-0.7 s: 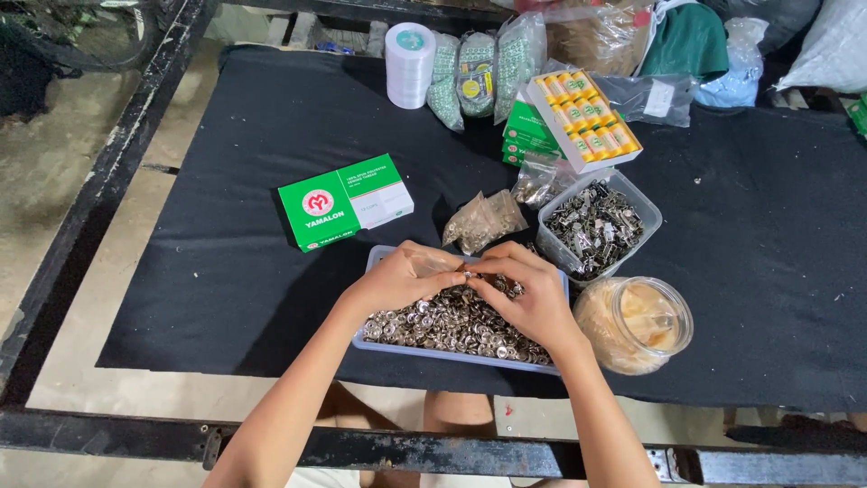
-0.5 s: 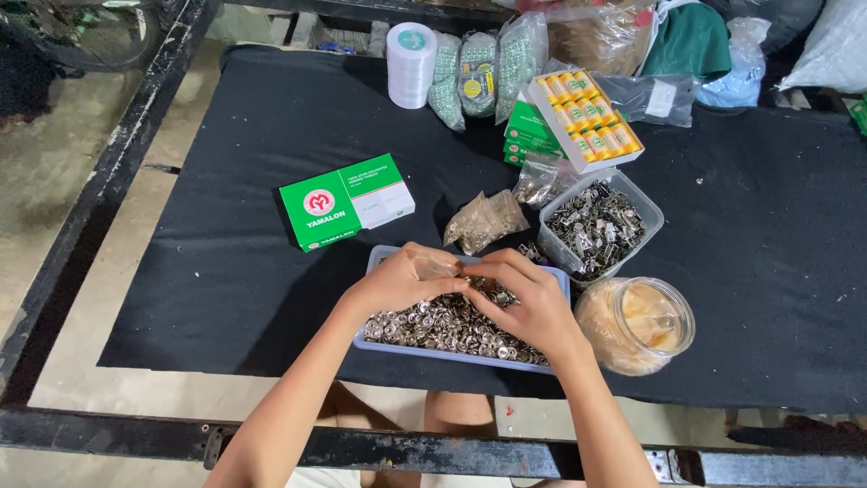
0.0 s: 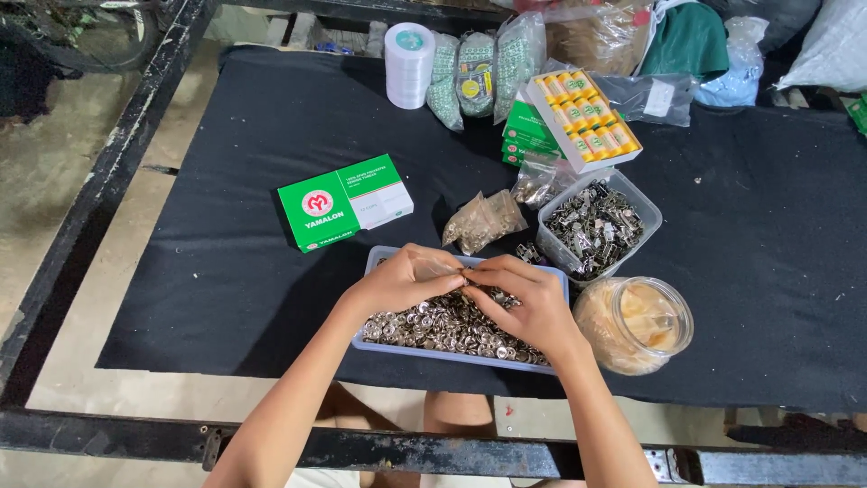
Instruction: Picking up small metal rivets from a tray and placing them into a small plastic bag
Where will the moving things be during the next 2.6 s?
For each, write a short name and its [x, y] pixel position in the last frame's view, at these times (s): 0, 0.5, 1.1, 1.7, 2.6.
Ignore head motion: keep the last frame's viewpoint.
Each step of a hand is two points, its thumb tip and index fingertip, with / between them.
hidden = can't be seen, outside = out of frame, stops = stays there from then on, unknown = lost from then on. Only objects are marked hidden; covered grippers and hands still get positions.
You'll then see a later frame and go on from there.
small clear plastic bag: [436, 268] [435, 273] [438, 277] [441, 284] [445, 285]
left hand: [459, 281]/[468, 285] [461, 287]/[471, 282] [463, 293]/[469, 292] [469, 300]/[469, 295] [456, 299]/[461, 288]
right hand: [467, 286]/[463, 278] [462, 294]/[460, 285] [463, 303]/[465, 293] [465, 309]/[476, 309] [471, 287]/[459, 279]

